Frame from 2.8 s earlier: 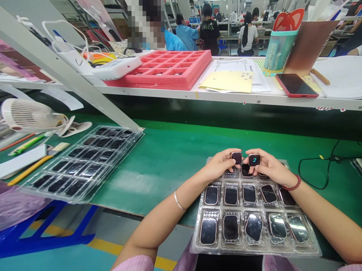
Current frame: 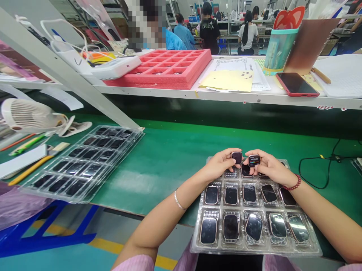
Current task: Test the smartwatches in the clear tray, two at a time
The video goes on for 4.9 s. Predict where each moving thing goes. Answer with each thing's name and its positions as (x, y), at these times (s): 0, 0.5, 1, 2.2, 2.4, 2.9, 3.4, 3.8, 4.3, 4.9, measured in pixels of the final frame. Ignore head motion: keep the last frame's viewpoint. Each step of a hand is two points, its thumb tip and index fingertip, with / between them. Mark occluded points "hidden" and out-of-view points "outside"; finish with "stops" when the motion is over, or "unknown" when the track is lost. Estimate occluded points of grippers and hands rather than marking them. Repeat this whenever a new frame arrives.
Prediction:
left hand: (238, 161)/(243, 151) (238, 161)/(242, 151) (238, 161)/(243, 151) (238, 161)/(242, 151) (238, 158)/(242, 149) (235, 155)/(241, 145) (237, 158)/(242, 148) stops
right hand: (253, 168)/(246, 156) (255, 160)/(246, 153) (254, 165)/(247, 154) (259, 159)/(250, 148) (259, 158)/(250, 148) (260, 158)/(250, 148) (259, 162)/(250, 153) (258, 160)/(248, 151) stops

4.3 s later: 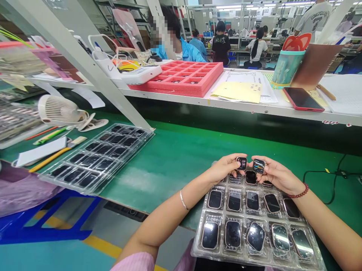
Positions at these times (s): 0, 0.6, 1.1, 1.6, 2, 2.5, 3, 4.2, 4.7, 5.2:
right hand: (263, 167)/(253, 158) (263, 167)/(255, 159) (264, 164)/(255, 154) (260, 171)/(257, 161) (261, 174)/(256, 161) (261, 175)/(255, 161) (259, 172)/(255, 162) (260, 167)/(255, 161) (266, 158)/(256, 161) (259, 166)/(255, 160)

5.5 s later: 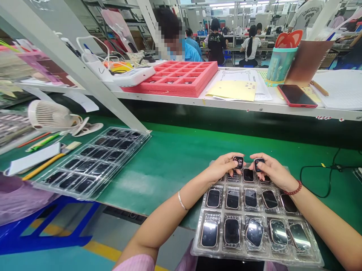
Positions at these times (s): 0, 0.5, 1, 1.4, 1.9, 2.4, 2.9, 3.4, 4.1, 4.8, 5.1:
square smartwatch without strap: (259, 164) (258, 164) (258, 165) (258, 166) (258, 165) (257, 167) (258, 170) (261, 170) (264, 170) (257, 165) (257, 165)
right hand: (255, 164)/(251, 159) (253, 165)/(250, 158) (254, 164)/(249, 160) (256, 162)/(250, 162) (257, 163)/(250, 158) (256, 169)/(250, 161) (258, 173)/(250, 168) (257, 173)/(253, 172) (260, 163)/(255, 168) (256, 171)/(249, 161) (258, 173)/(250, 160)

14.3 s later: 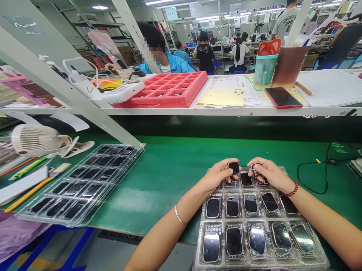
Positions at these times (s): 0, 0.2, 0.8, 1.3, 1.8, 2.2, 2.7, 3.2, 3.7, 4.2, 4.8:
left hand: (237, 171)/(240, 161) (236, 171)/(239, 161) (235, 166)/(236, 156) (235, 166)/(238, 159) (236, 167)/(238, 159) (236, 167)/(239, 159) (236, 168)/(239, 160) (233, 178)/(238, 162) (238, 176)/(239, 161) (237, 175)/(238, 158) (238, 172)/(239, 160)
right hand: (251, 167)/(247, 166) (250, 171)/(247, 163) (254, 168)/(245, 157) (255, 167)/(245, 158) (255, 170)/(245, 159) (255, 170)/(246, 159) (254, 167)/(245, 160) (252, 176)/(245, 165) (253, 176)/(247, 167) (251, 176)/(246, 167) (251, 171)/(246, 165)

